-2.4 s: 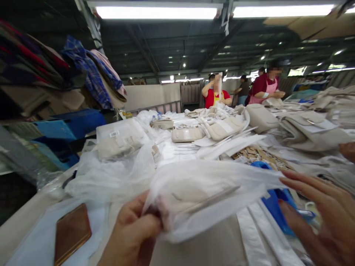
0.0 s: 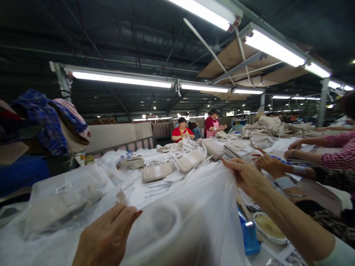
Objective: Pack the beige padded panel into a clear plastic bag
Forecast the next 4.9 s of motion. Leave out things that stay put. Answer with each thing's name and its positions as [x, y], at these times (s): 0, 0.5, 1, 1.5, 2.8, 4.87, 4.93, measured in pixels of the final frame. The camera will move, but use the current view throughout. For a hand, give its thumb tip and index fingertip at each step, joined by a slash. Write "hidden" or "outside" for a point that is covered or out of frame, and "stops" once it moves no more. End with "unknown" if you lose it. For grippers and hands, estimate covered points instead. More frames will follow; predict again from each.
beige padded panel: [175, 233] [167, 246] [162, 248] [160, 246] [149, 265] hidden hidden
clear plastic bag with printed warning: [186, 222] [179, 232] [168, 239] [166, 238] [158, 259] hidden hidden
left hand: [137, 216]/[132, 222] [139, 211]/[134, 222] [146, 234]/[139, 229] [140, 250]/[145, 253] [156, 233]/[151, 230] unknown
right hand: [222, 158]/[229, 163] [176, 211]/[171, 195] [170, 241]/[166, 206] [173, 242]/[175, 230] [171, 226]/[177, 215] outside/[225, 258] [220, 258]/[221, 239]

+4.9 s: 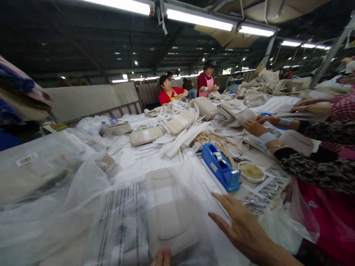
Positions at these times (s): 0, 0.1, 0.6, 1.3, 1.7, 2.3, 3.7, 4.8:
beige padded panel: hidden hidden [173, 211] [170, 212] [172, 212] [169, 209] [170, 207] [167, 205]
clear plastic bag with printed warning: hidden hidden [157, 222] [156, 225] [158, 223] [157, 217] [162, 215] [159, 211]
right hand: [213, 217]/[212, 201] [207, 201]/[209, 187] [208, 200]/[201, 204] outside outside [187, 244]/[191, 250] [240, 228]/[229, 223] [242, 180]/[240, 176]

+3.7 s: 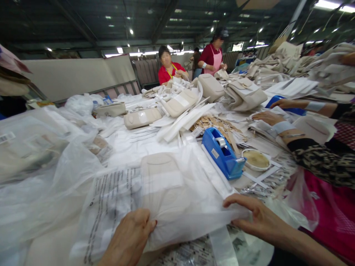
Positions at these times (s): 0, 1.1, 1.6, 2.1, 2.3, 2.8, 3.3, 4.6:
right hand: [239, 218]/[228, 212] [248, 169]/[246, 164] [236, 150]/[236, 157] [247, 174]/[251, 184] [249, 186]/[253, 193] [175, 217]/[175, 222] [174, 219]/[167, 209] [177, 244]/[159, 228]

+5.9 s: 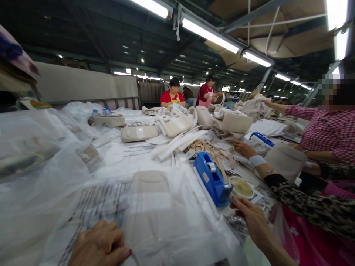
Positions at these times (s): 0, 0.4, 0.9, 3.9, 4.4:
clear plastic bag with printed warning: [141, 216] [140, 226] [137, 221] hidden hidden
right hand: [232, 196]/[230, 202] [215, 224]/[218, 231] [133, 252]/[139, 253] [228, 177]/[228, 185] [234, 201]/[237, 208]

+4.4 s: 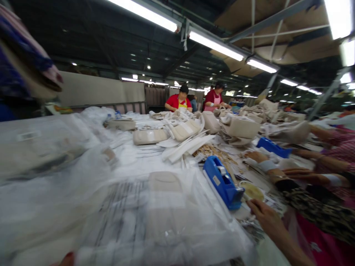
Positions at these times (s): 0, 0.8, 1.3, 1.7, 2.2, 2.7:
beige padded panel: hidden [151, 209] [170, 215] [168, 221] [163, 222] [163, 225]
clear plastic bag with printed warning: hidden [139, 218] [157, 220] [157, 221] [158, 216] [153, 222]
right hand: [247, 203]/[250, 210] [96, 254]/[107, 249] [161, 176]/[162, 174] [171, 182]/[171, 184] [181, 188]/[173, 185] [187, 194]/[177, 191]

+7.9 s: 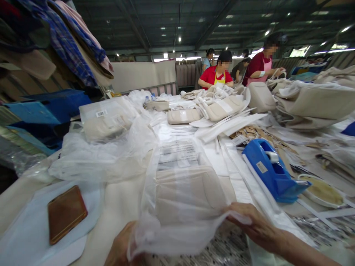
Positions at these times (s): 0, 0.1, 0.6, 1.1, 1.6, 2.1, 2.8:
clear plastic bag with printed warning: [184, 194] [181, 188] [183, 186] [183, 186] [184, 184] [184, 183] [186, 181]
left hand: [145, 233]/[151, 227] [146, 217]/[149, 226] [144, 203]/[147, 193] [144, 200]/[143, 189] [153, 207]/[168, 198] [182, 194]/[190, 192] [182, 191]/[196, 187]
right hand: [228, 216]/[226, 225] [222, 203]/[229, 220] [220, 194]/[223, 210] [218, 191]/[219, 204] [218, 189]/[221, 205] [218, 189]/[223, 206] [224, 195]/[220, 188]

